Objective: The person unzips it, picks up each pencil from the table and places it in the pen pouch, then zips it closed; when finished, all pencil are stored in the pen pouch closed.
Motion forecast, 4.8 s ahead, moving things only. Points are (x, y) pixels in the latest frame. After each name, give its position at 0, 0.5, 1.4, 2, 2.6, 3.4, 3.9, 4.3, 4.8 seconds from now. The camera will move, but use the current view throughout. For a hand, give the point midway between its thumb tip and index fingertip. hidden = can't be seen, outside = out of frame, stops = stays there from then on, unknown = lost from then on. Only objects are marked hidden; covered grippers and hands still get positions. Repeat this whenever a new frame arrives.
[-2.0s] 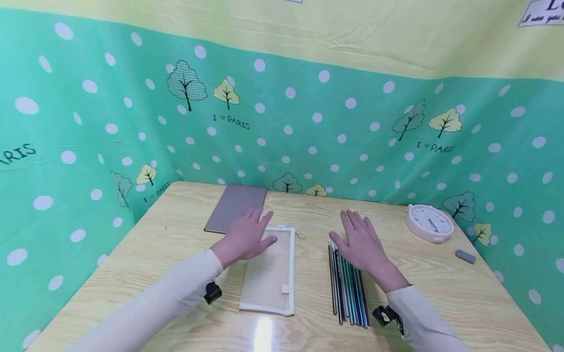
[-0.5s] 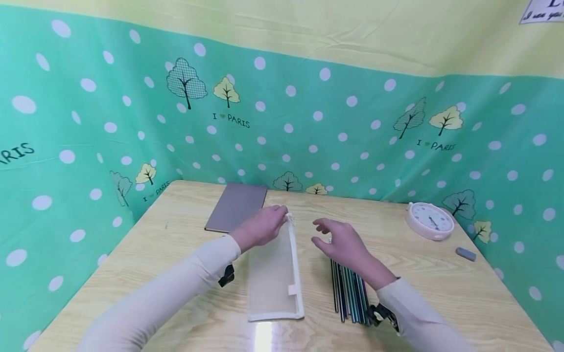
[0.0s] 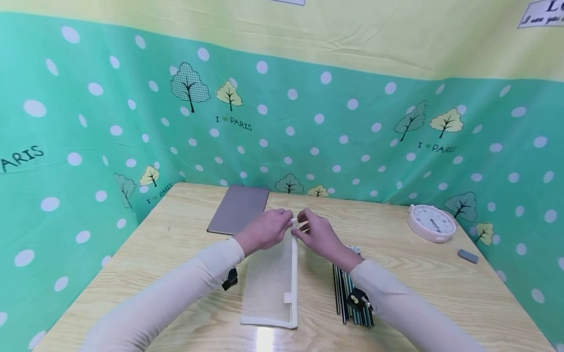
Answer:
translucent white zip pen pouch: (271, 275) (268, 279) (280, 265) (282, 264) (293, 252) (286, 240) (283, 249) stops
left hand: (289, 226) (286, 229) (269, 215) (266, 212) (276, 216) (277, 236) stops
right hand: (290, 228) (291, 228) (305, 272) (321, 291) (317, 280) (283, 279) (355, 244) (361, 255) (362, 255)

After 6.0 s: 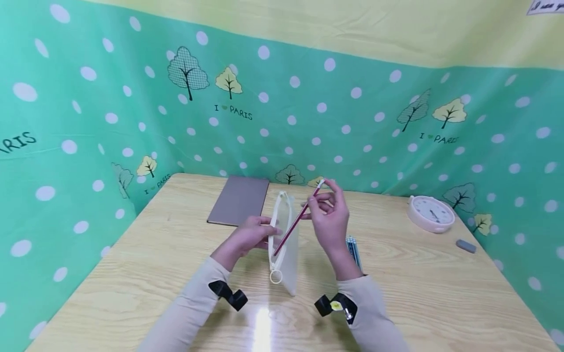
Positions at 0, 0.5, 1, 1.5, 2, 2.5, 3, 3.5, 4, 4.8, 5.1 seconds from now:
red pencil: (298, 219) (296, 222) (300, 221) (305, 221) (291, 231) (289, 230) (291, 228) hidden hidden (293, 229) (294, 228)
light blue pencil: (363, 276) (363, 276) (363, 276) (363, 276) (363, 276) (363, 276) (363, 276) (374, 276) (362, 232) (328, 207) (317, 210)
right hand: (312, 189) (291, 203) (292, 206) (297, 207) (295, 207) (327, 214) (358, 245) (355, 243) (360, 195) (353, 179) (339, 182)

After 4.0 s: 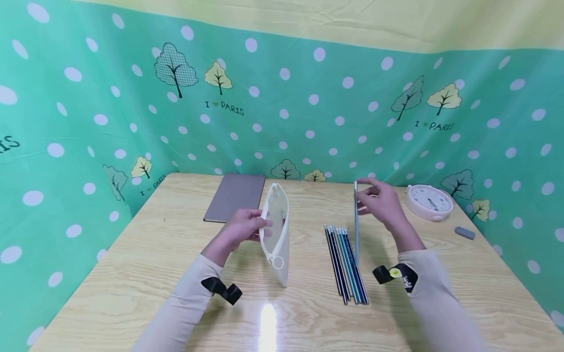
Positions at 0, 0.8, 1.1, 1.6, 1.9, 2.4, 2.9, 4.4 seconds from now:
light blue pencil: (357, 225) (321, 201) (310, 204) (307, 210) (299, 214) (294, 216) (293, 217) (287, 221)
right hand: (354, 187) (345, 171) (331, 175) (313, 184) (300, 194) (291, 203) (288, 208) (314, 209)

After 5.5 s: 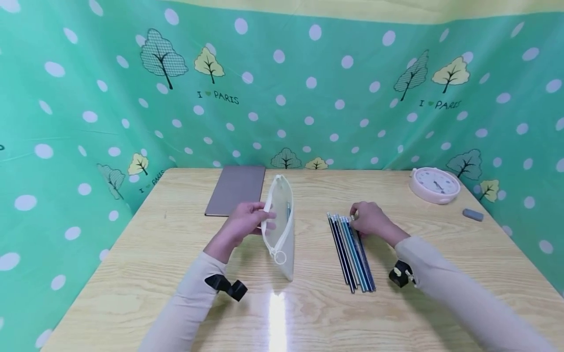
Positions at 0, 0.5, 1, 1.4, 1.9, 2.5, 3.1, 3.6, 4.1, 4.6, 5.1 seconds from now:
dark striped pencil: (364, 255) (340, 195) (313, 190) (300, 201) (293, 206) (289, 213) (287, 215) (287, 214) (286, 224) stops
right hand: (350, 219) (361, 156) (340, 157) (320, 165) (295, 180) (285, 194) (284, 195) (284, 195) (290, 189) (324, 199) (346, 221)

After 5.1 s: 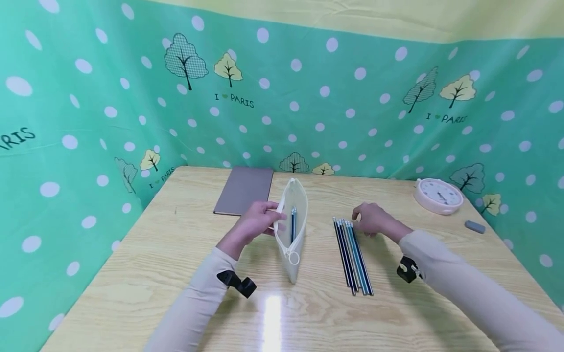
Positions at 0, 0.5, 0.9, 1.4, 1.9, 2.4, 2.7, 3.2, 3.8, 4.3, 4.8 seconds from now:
dark blue patterned pencil: (362, 260) (367, 262) (367, 242) (343, 192) (318, 194) (306, 203) (307, 202) (303, 205) (300, 212) stops
right hand: (352, 225) (354, 231) (357, 209) (364, 158) (338, 162) (320, 169) (315, 173) (302, 185) (296, 195) (297, 199) (295, 200)

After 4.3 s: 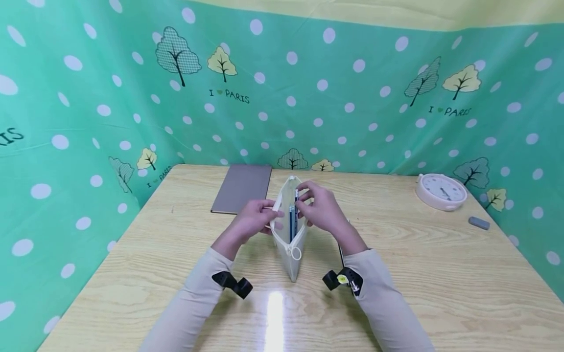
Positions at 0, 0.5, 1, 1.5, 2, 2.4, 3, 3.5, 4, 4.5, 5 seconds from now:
teal blue pencil: (358, 257) (358, 257) (358, 257) (358, 257) (358, 257) (363, 259) (347, 200) (320, 193) (305, 205) (303, 205) (297, 208)
right hand: (293, 197) (291, 199) (292, 198) (329, 207) (348, 222) (347, 224) (357, 160) (344, 159) (320, 168) (308, 176) (294, 191)

